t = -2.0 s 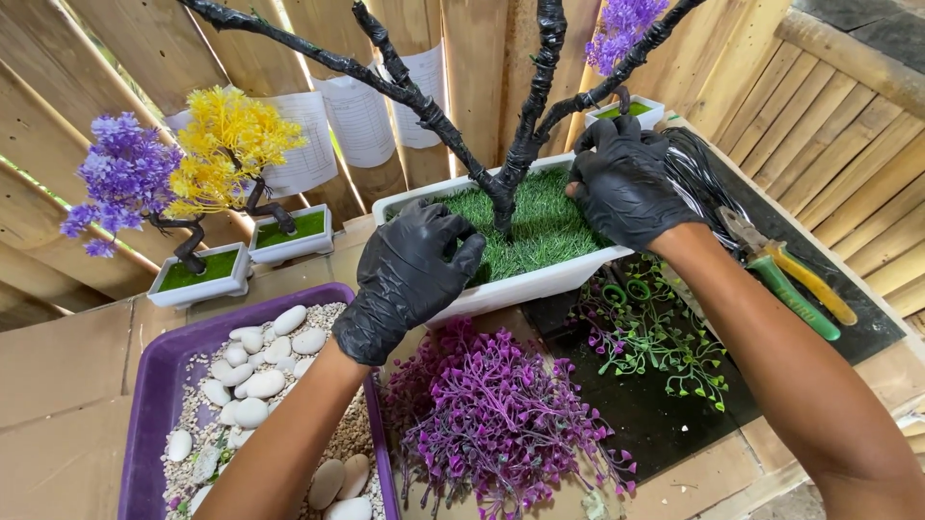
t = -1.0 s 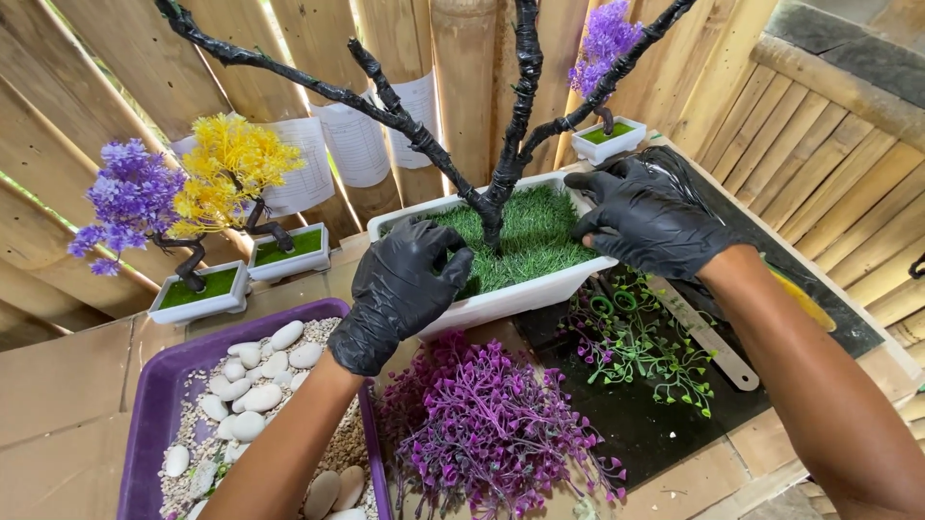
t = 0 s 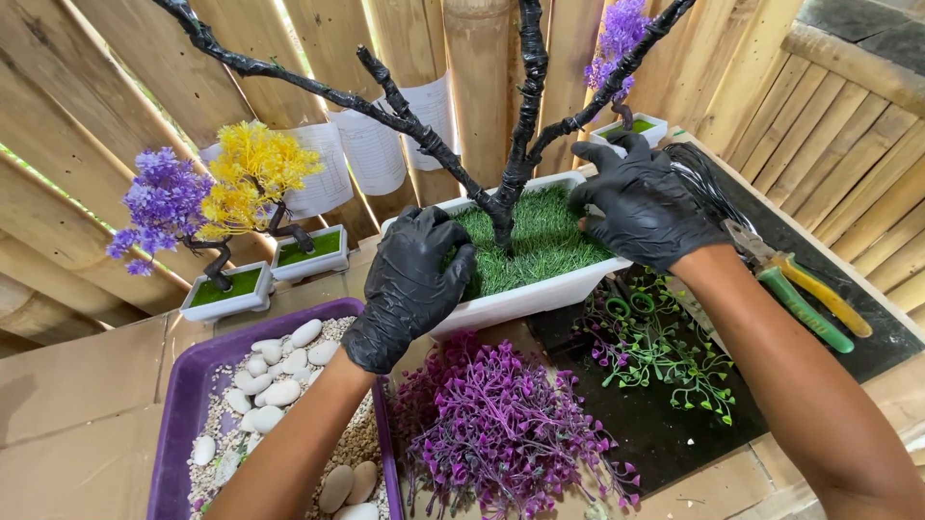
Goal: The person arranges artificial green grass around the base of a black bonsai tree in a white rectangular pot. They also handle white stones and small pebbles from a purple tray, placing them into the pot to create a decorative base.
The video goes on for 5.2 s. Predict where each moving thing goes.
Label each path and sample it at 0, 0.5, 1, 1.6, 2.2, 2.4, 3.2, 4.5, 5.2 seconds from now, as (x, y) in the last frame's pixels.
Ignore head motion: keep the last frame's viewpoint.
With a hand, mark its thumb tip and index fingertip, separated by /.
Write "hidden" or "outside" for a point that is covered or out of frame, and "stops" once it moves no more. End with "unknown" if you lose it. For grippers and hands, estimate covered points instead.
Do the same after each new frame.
left hand: (468, 247)/(461, 246) (478, 256)/(464, 246) (489, 262)/(471, 246) (491, 260)/(474, 237) (489, 261)/(462, 247) (481, 259)/(463, 236) (417, 290)/(424, 255) (444, 251)/(447, 239) (480, 259)/(487, 220)
right hand: (580, 223)/(577, 208) (544, 213)/(546, 206) (538, 214)/(545, 205) (534, 210)/(531, 198) (548, 212)/(552, 207) (556, 211)/(558, 204) (576, 214)/(560, 199) (589, 206)/(561, 204) (580, 206)/(563, 202)

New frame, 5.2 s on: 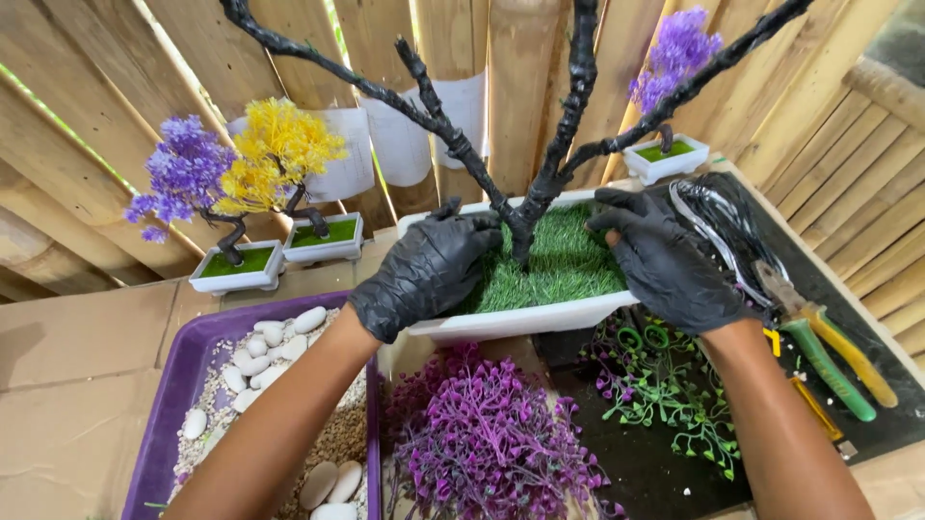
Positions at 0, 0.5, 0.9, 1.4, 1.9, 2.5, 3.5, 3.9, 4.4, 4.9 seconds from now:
left hand: (492, 270)/(505, 231) (485, 274)/(493, 239) (480, 267)/(477, 242) (490, 269)/(477, 254) (508, 276)/(499, 258) (501, 288)/(503, 278) (502, 283)/(516, 282) (495, 285)/(511, 278) (514, 311)/(510, 294) (520, 322)/(512, 290)
right hand: (604, 231)/(586, 224) (603, 233)/(586, 227) (600, 233)/(583, 225) (601, 234)/(585, 227) (603, 232)/(588, 228) (601, 234)/(588, 232) (598, 230)/(587, 229) (596, 236)/(592, 234) (521, 309)/(528, 295) (525, 335)/(531, 295)

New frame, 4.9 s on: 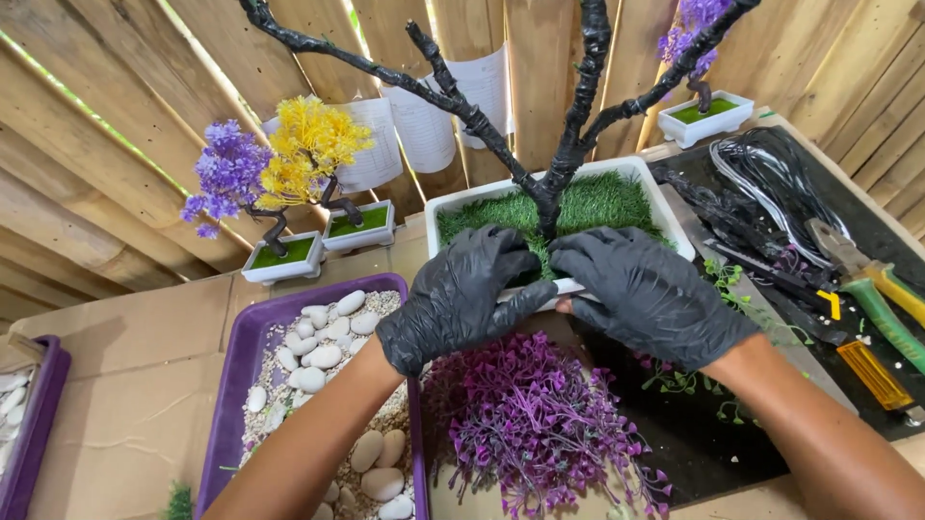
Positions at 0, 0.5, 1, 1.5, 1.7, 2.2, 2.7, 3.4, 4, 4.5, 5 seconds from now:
small artificial grass tuft: (179, 501) (179, 501) hidden hidden hidden outside hidden hidden outside (214, 497) (287, 426)
long artificial grass strip: hidden hidden hidden hidden hidden hidden (148, 514) (202, 430) stops
left hand: (548, 292)/(539, 262) (375, 376)/(373, 358) (305, 382)/(319, 374) (262, 466)/(251, 435) (245, 494)/(245, 489) outside outside outside outside unknown
right hand: (555, 306)/(559, 266) (569, 312)/(556, 267) (585, 309)/(573, 269) (593, 293)/(586, 264) (588, 288)/(582, 265) (580, 282)/(576, 262) (580, 285)/(578, 259) (590, 279)/(586, 251) (578, 273)/(567, 260) (564, 306)/(544, 256) (576, 285)/(553, 224)

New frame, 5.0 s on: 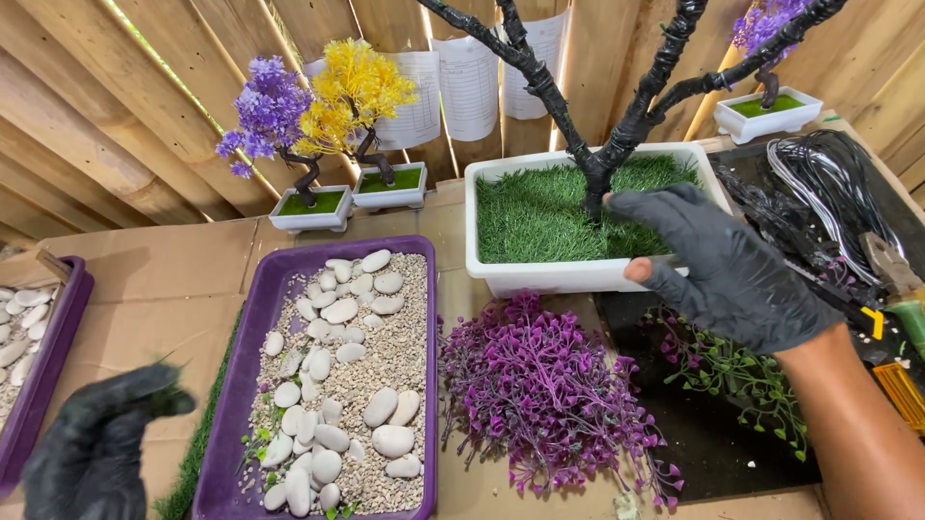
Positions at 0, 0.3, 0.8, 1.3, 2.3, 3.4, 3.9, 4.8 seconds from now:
small artificial grass tuft: (354, 336) (436, 274) (599, 209) (584, 235) (583, 236) (587, 234) (609, 240) (605, 236)
rectangular artificial grass mat: (578, 217) (578, 217) (578, 217) (578, 217) (578, 217) (578, 217) (614, 208) (616, 202)
right hand: (626, 263)/(608, 198) (635, 261)/(625, 212) (643, 237)/(643, 218) (638, 227)/(627, 223) (602, 243)/(600, 230) (614, 228)/(613, 226) (628, 234)/(630, 216) (630, 225)/(638, 223)

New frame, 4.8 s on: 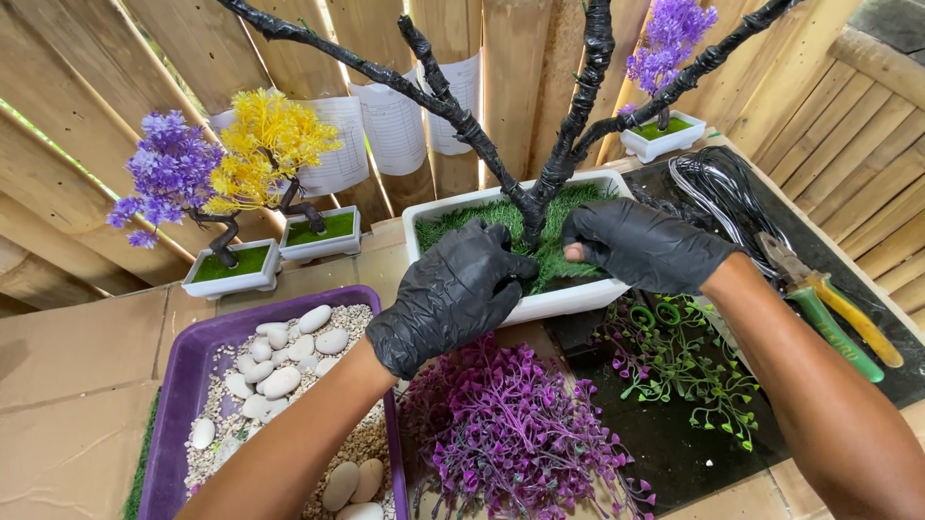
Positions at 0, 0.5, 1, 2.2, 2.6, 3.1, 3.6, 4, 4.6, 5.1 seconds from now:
left hand: (517, 287)/(525, 283) (513, 289)/(528, 275) (527, 282)/(548, 255) (518, 288)/(533, 283) (522, 290)/(527, 285) (514, 287)/(520, 249) (521, 283)/(531, 260) (522, 287)/(525, 274) (519, 288)/(527, 280) (518, 287)/(522, 283)
right hand: (565, 253)/(571, 251) (571, 231)/(570, 226) (573, 226)/(570, 221) (561, 280)/(540, 260) (550, 294)/(528, 274) (559, 286)/(538, 260) (559, 288)/(533, 252) (551, 288)/(533, 280) (571, 261)/(552, 247) (567, 262)/(559, 259)

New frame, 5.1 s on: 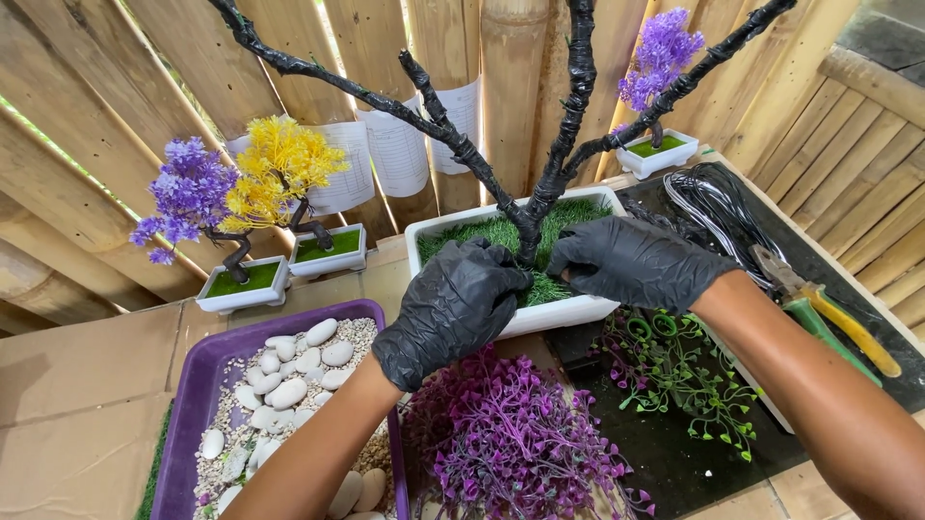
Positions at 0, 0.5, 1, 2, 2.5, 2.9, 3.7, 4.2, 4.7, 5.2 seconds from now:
left hand: (515, 297)/(519, 294) (518, 298)/(525, 282) (538, 289)/(537, 262) (527, 272)/(522, 264) (528, 275)/(526, 263) (534, 285)/(536, 273) (543, 311)/(560, 285) (532, 313)/(542, 278) (532, 307)/(534, 266) (536, 309)/(534, 258)
right hand: (562, 273)/(555, 271) (555, 281)/(545, 274) (555, 283)/(552, 271) (560, 283)/(559, 274) (560, 270)/(554, 268) (556, 283)/(549, 273) (576, 251)/(568, 251) (577, 248)/(564, 249) (564, 254)/(554, 255) (558, 268)/(562, 275)

